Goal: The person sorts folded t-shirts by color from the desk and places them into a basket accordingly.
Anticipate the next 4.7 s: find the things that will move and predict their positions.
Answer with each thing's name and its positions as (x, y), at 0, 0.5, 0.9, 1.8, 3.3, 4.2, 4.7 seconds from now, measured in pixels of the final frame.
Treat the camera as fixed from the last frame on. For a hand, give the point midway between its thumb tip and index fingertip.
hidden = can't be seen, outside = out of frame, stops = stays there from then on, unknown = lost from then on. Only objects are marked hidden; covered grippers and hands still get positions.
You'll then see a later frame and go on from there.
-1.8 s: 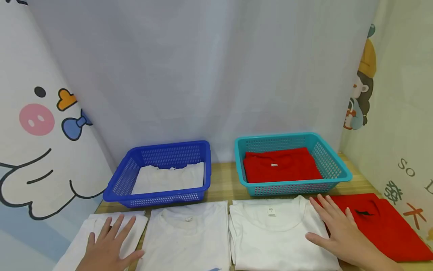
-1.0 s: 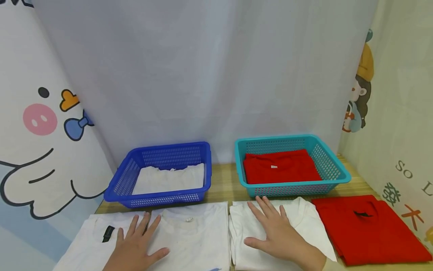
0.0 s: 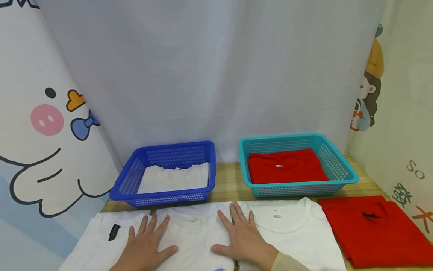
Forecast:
white t-shirt with blue print: (193, 240) (193, 240) (193, 240) (192, 237) (170, 160) (168, 168) (170, 171)
left hand: (173, 227) (175, 230) (173, 228) (166, 218) (148, 150) (150, 162) (151, 163)
right hand: (212, 223) (212, 226) (210, 227) (211, 219) (189, 148) (183, 160) (185, 161)

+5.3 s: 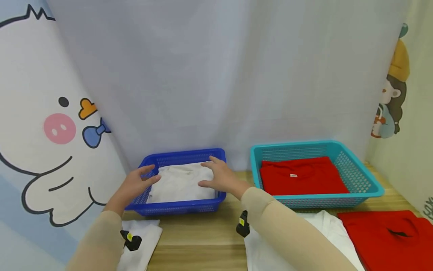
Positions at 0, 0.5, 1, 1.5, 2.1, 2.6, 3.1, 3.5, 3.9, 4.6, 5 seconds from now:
white t-shirt with white label: (311, 242) (311, 242) (311, 242) (299, 255) (288, 253) (265, 253) (257, 253) stops
left hand: (158, 169) (173, 192) (222, 229) (264, 248) (254, 252) (234, 252) unknown
right hand: (198, 172) (234, 191) (294, 227) (300, 242) (292, 245) (270, 245) (262, 245) (270, 244) (278, 243) stops

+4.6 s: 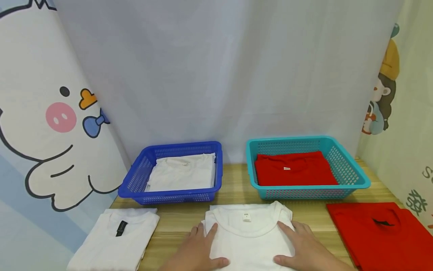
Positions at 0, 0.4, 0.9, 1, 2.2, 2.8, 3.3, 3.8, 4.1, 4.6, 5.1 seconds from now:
white t-shirt with white label: (252, 239) (252, 239) (252, 239) (252, 238) (241, 217) (224, 195) (197, 171) (178, 162) (175, 161) (176, 165) (177, 167)
left hand: (220, 235) (219, 233) (224, 231) (224, 230) (204, 198) (189, 181) (168, 161) (154, 152) (152, 152) (154, 156) (158, 159)
right hand: (270, 234) (270, 231) (268, 229) (268, 229) (267, 202) (252, 181) (223, 159) (201, 151) (197, 150) (196, 154) (194, 158)

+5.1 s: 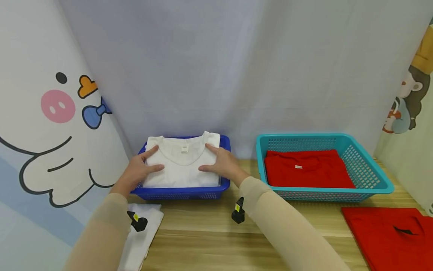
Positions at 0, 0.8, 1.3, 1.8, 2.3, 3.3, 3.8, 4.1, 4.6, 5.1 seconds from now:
white t-shirt with black label: (135, 240) (135, 240) (135, 240) (135, 240) (135, 240) (111, 252) (120, 260) (138, 263) (157, 270) (215, 263)
left hand: (162, 154) (163, 157) (169, 161) (182, 192) (148, 216) (130, 224) (146, 226) (159, 228) (175, 231) (218, 241)
right hand: (200, 154) (200, 158) (201, 162) (225, 183) (228, 217) (166, 234) (161, 232) (169, 231) (187, 234) (233, 233)

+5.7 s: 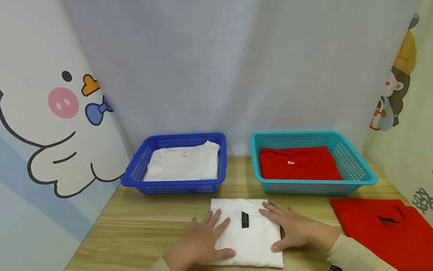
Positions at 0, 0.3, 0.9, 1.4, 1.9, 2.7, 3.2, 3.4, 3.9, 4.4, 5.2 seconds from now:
white t-shirt with black label: (246, 233) (247, 232) (246, 232) (249, 233) (249, 230) (239, 211) (207, 173) (198, 166) (183, 156) (182, 158) (183, 160)
left hand: (229, 228) (222, 220) (222, 220) (225, 220) (226, 212) (214, 191) (189, 157) (182, 151) (169, 143) (170, 146) (171, 148)
right hand: (259, 222) (263, 219) (258, 220) (255, 218) (256, 215) (252, 195) (221, 159) (211, 153) (194, 145) (193, 147) (192, 151)

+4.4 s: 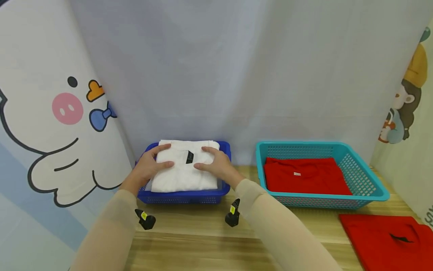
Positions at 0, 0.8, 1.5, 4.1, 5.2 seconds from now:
red t-shirt with black label: (398, 248) (398, 248) (398, 248) (367, 242) (332, 247)
left hand: (173, 153) (174, 155) (176, 161) (318, 256) (296, 261)
right hand: (197, 155) (196, 159) (197, 162) (343, 231) (328, 237)

